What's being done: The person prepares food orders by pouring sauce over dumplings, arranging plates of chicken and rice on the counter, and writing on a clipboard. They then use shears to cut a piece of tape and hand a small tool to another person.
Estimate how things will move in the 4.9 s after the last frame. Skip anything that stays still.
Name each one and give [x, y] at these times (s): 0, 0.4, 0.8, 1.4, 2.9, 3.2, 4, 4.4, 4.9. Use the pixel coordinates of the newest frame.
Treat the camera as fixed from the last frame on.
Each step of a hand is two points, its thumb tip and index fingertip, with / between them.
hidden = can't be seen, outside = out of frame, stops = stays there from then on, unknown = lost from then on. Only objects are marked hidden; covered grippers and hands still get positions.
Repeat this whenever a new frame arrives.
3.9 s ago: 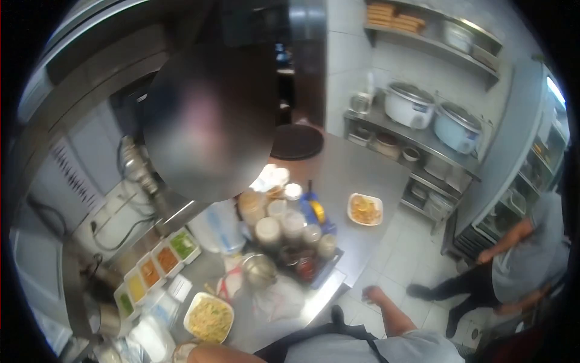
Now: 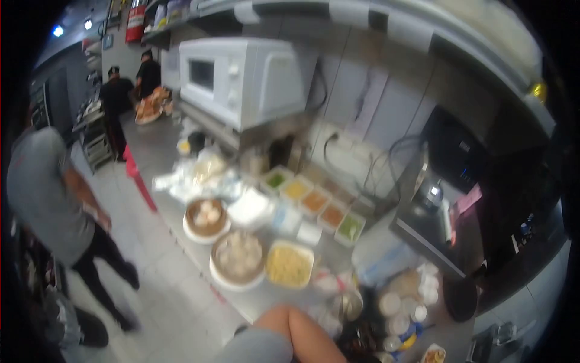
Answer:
white square dish of chicken: [433, 355] [433, 355] [433, 355] [433, 355] [433, 355] [475, 334] [477, 290] [458, 297] [458, 297]
small wooden spoon: hidden hidden hidden hidden [437, 361] [444, 360] [459, 310] hidden hidden

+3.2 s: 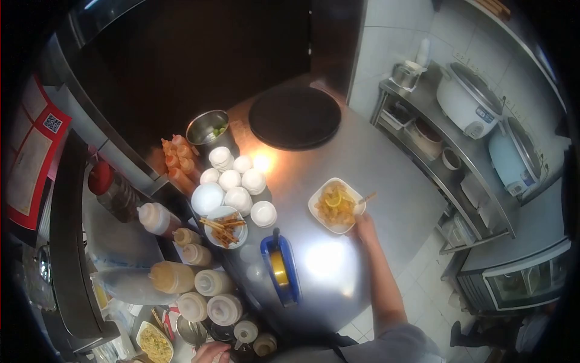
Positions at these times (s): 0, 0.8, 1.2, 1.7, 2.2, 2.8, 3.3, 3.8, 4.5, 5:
white square dish of chicken: [336, 205] [284, 125] [273, 151] stops
small wooden spoon: [366, 199] [314, 131] hidden hidden hidden hidden [169, 317] stops
clear squeeze bottle of sauce: [246, 332] [246, 332] [246, 332] [246, 332] [246, 332] hidden hidden [245, 333] outside outside
left hand: [229, 355]/[228, 348] [212, 351]/[213, 341] outside outside outside outside outside outside outside/[145, 360] outside/[143, 358]
right hand: [357, 215]/[353, 211] [301, 139]/[297, 141] [338, 191]/[331, 192] outside outside outside outside [239, 344]/[253, 332] outside outside

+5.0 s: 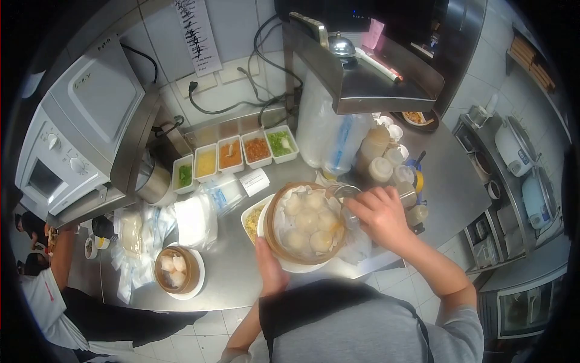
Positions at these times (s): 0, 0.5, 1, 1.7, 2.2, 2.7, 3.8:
large bamboo steamer of dumplings on a plate: [305, 224] [307, 223] [309, 224] [309, 224] [309, 223] [292, 227] [343, 209]
clear squeeze bottle of sauce: [381, 201] [363, 197] [381, 180] [383, 180] [389, 172] [435, 166] [411, 199]
left hand: [259, 239]/[267, 227] [261, 240]/[269, 226] [262, 241]/[270, 228] [264, 239]/[272, 227] [263, 240]/[273, 227] [260, 238]/[273, 223] [284, 220]/[303, 211]
right hand: [363, 217]/[350, 202] [341, 213]/[329, 200] [357, 187]/[345, 173] [354, 190]/[345, 175] [364, 183]/[354, 168] [428, 177]/[435, 152] [419, 200]/[428, 177]

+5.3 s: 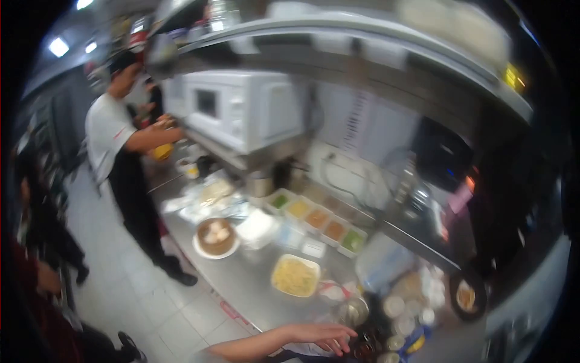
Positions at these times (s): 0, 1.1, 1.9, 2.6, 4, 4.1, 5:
small bamboo steamer of dumplings on a plate: [216, 237] [216, 237] [216, 237] [217, 235] outside outside [473, 345]
left hand: [344, 331]/[355, 336] [361, 326]/[360, 332] [211, 265]/[211, 264] [196, 235]/[196, 234] [374, 319]/[377, 318] [382, 324]/[382, 322] [384, 322]/[387, 315]
right hand: outside/[446, 361] [455, 347]/[453, 345] [434, 181]/[438, 168] [362, 235]/[364, 222] outside outside [458, 328]/[456, 328]

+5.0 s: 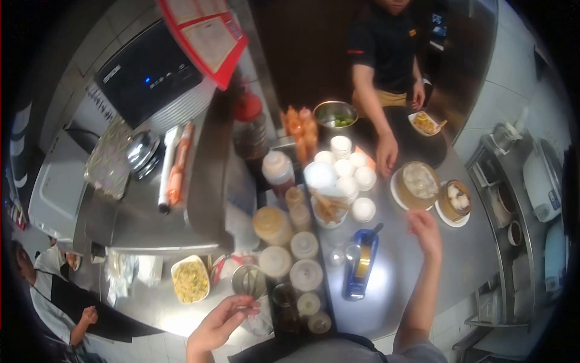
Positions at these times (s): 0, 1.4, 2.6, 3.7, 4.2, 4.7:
clear squeeze bottle of sauce: [308, 304] [410, 289] [466, 209] [348, 302] [307, 306] [307, 306]
left hand: [243, 316]/[248, 300] [352, 350]/[358, 328] [242, 255]/[212, 230] [221, 267]/[211, 242] [221, 266]/[211, 244] [221, 254]/[210, 236]
right hand: [410, 216]/[408, 214] [384, 312]/[420, 253] [470, 211]/[471, 203] [331, 318]/[345, 290] [322, 315]/[318, 292] [368, 214]/[373, 208]

